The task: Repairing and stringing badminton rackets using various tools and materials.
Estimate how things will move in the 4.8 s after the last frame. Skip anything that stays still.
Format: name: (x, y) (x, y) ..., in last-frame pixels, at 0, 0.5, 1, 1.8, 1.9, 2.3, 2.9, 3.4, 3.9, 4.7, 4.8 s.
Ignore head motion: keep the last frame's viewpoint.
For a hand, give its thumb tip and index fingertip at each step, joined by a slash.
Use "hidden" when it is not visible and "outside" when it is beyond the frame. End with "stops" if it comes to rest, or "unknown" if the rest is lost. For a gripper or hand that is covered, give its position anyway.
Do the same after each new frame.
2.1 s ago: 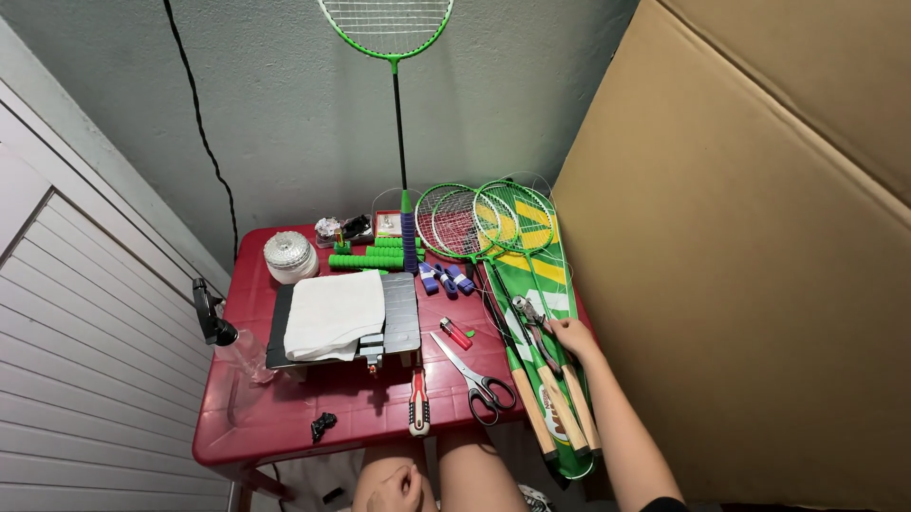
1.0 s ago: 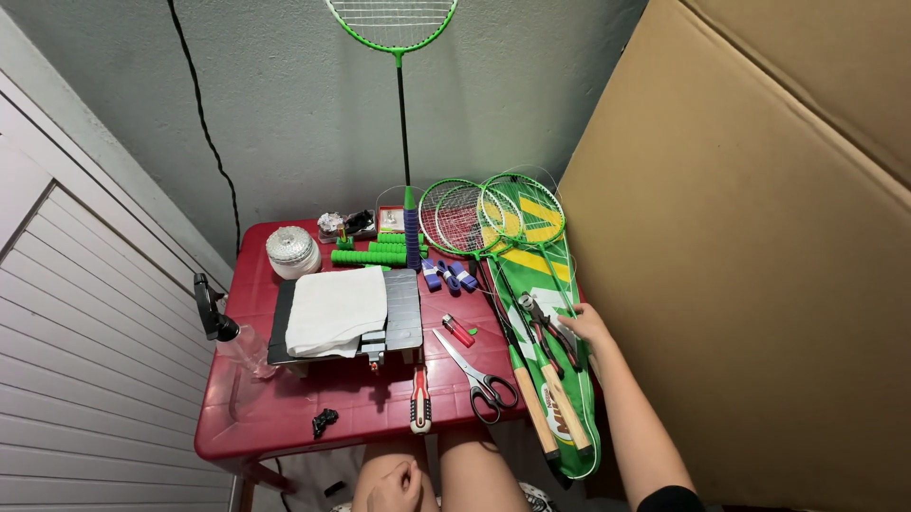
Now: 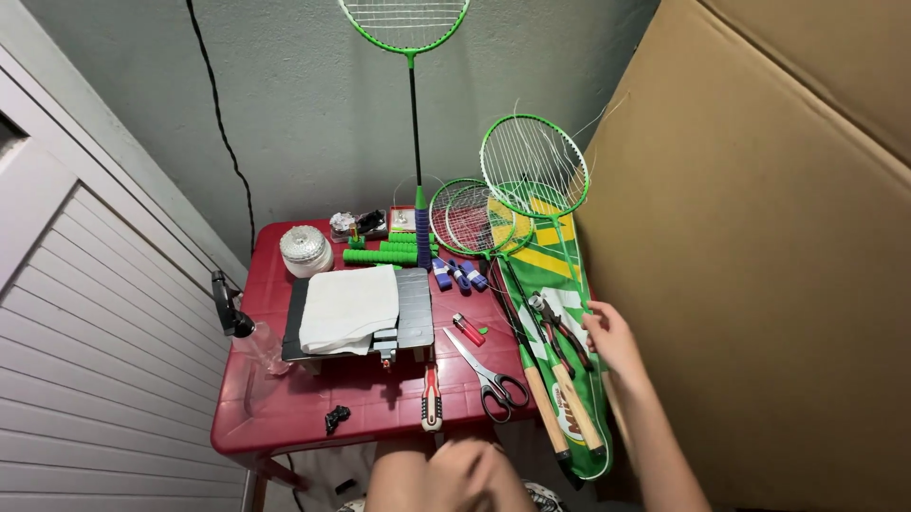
green badminton racket with green shaft and loose strings: (565, 249) (563, 237) (558, 231) (588, 211) (589, 207) (599, 193) (564, 211) (563, 229) (546, 235) (536, 220) (528, 215)
pliers with red and black handles: (555, 326) (557, 328) (558, 327) (445, 417) (421, 424) (459, 408) (458, 382) (465, 374) stops
left hand: (489, 459)/(486, 446) (553, 341)/(546, 335) (562, 330)/(553, 334) (440, 438)/(439, 441) (420, 449)/(412, 455) (465, 420)/(453, 422) (453, 406)/(454, 407) (466, 391)/(459, 386) (440, 388)/(439, 389) (441, 370)/(411, 341) (434, 371)/(406, 342)
right hand: (584, 318)/(585, 306) (592, 312)/(588, 299) (592, 311)/(587, 298) (611, 291)/(609, 278) (611, 288)/(611, 274) (623, 282)/(623, 268) (594, 307)/(591, 292) (566, 331)/(559, 312) (516, 334)/(510, 311) (471, 308)/(471, 293) (464, 309)/(462, 293)

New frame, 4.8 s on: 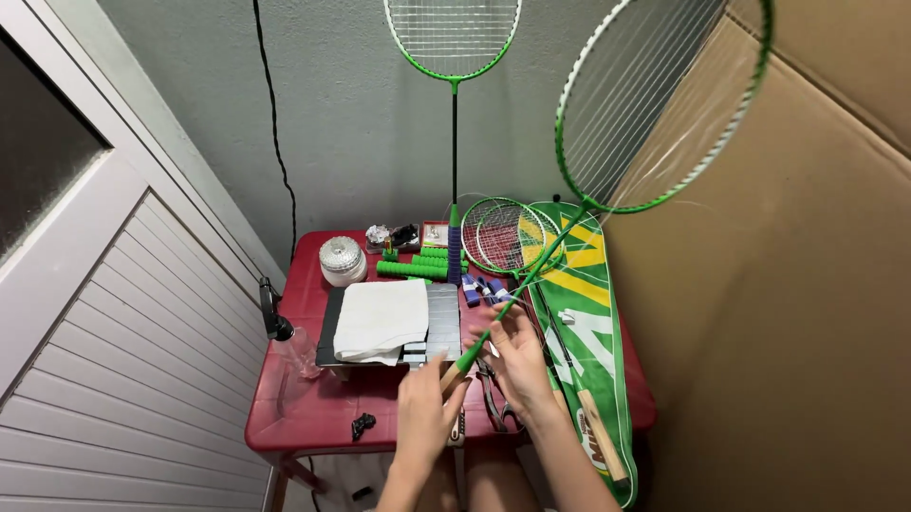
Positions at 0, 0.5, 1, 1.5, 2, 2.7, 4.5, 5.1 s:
green badminton racket with green shaft and loose strings: (564, 235) (479, 232) (468, 210) (508, 184) (541, 201) (406, 200) (620, 241) (475, 316)
left hand: (463, 382)/(438, 351) (403, 387)/(390, 370) (404, 371)/(391, 361) (433, 352)/(419, 339) (434, 366)/(424, 347) (386, 380)/(379, 371) outside/(369, 492) (345, 378)/(351, 353)
right hand: (495, 324)/(494, 307) (609, 257)/(598, 254) (545, 327)/(556, 334) (517, 250)/(519, 224) (556, 179)/(536, 174) (763, 345)/(751, 373) (541, 276)/(530, 288) (476, 355)/(479, 319)

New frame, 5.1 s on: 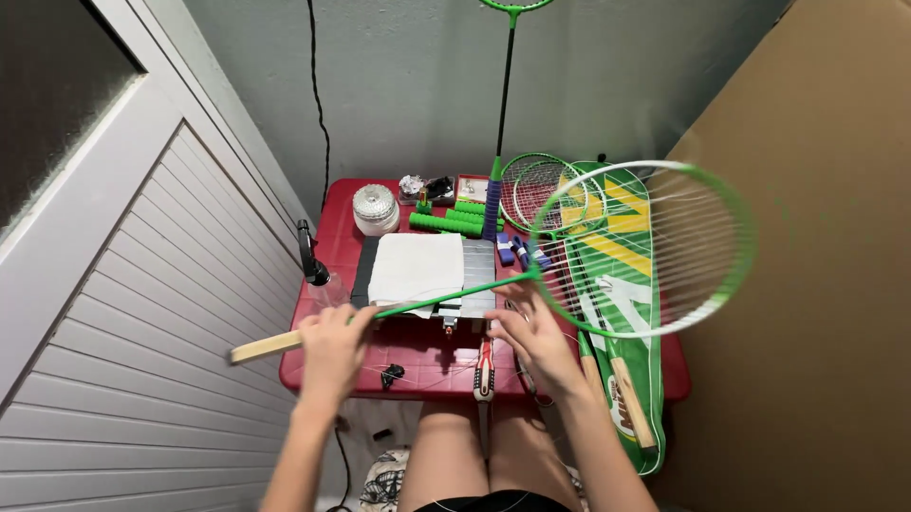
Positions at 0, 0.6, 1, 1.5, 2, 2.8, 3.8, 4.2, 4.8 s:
green badminton racket with green shaft and loose strings: (505, 282) (466, 321) (468, 317) (469, 317) (470, 304) (461, 302) stops
clear spray bottle with black trigger: (325, 283) (325, 283) (325, 283) (324, 241) (337, 221) (343, 227) stops
left hand: (370, 333)/(377, 309) (347, 338)/(351, 325) (344, 317)/(328, 301) (315, 208)/(304, 204) (326, 195)/(323, 178) (419, 304)/(418, 297) (427, 307)/(437, 301) stops
right hand: (505, 321)/(509, 285) (626, 362)/(617, 338) (627, 366)/(619, 343) (627, 366)/(621, 342) (625, 359)/(619, 337) (609, 357)/(603, 335) (604, 359)/(593, 339) (530, 403)/(513, 398) (443, 365)/(450, 328)

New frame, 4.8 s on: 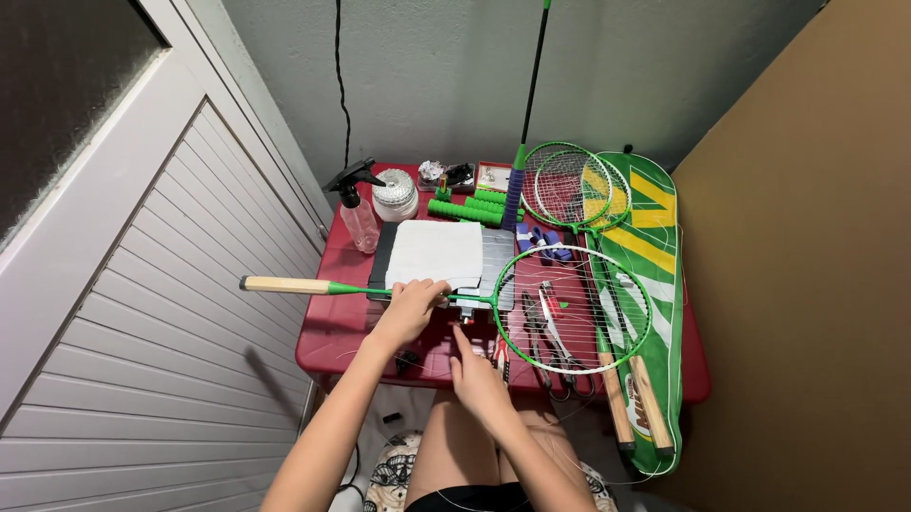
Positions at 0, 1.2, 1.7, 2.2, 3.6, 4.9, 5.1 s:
right hand: (453, 360)/(461, 323) (455, 353)/(478, 312) (449, 360)/(463, 325) (474, 316)/(449, 317) stops

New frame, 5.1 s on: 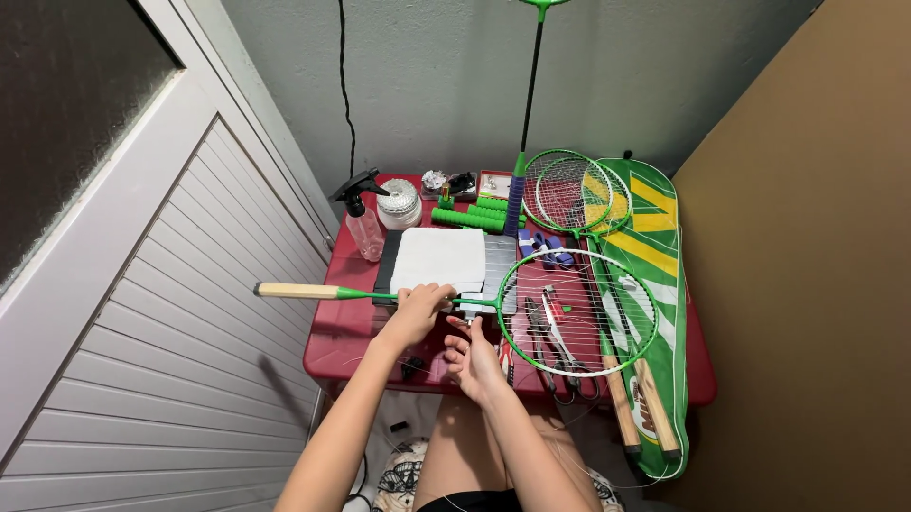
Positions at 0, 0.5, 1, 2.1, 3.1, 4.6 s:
left hand: (437, 307)/(453, 298) (442, 305)/(453, 298) (442, 306)/(453, 297) (442, 303)/(452, 296) (437, 316)/(431, 310) (447, 303)/(451, 300)
right hand: (478, 317)/(450, 321) (483, 321)/(464, 324) (469, 341)/(493, 326) (485, 315)/(448, 318) (474, 340)/(490, 322) (452, 318)/(475, 335)

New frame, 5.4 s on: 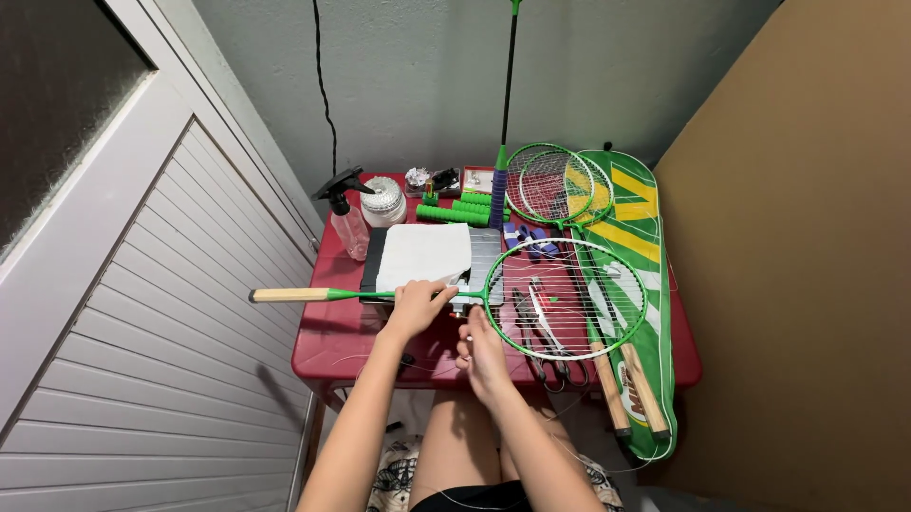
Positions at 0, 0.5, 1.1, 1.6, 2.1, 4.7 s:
folded white cloth: (424, 256) (424, 256) (424, 256) (424, 256) (424, 256) (401, 232)
left hand: (454, 290)/(449, 295) (455, 289)/(453, 292) (456, 288)/(450, 299) (449, 286)/(448, 295) (453, 288)/(449, 300) (371, 246)/(380, 240)
right hand: (482, 307)/(468, 311) (518, 314)/(494, 297) (514, 315)/(490, 301) (457, 335)/(474, 321) (450, 321)/(484, 322) unknown

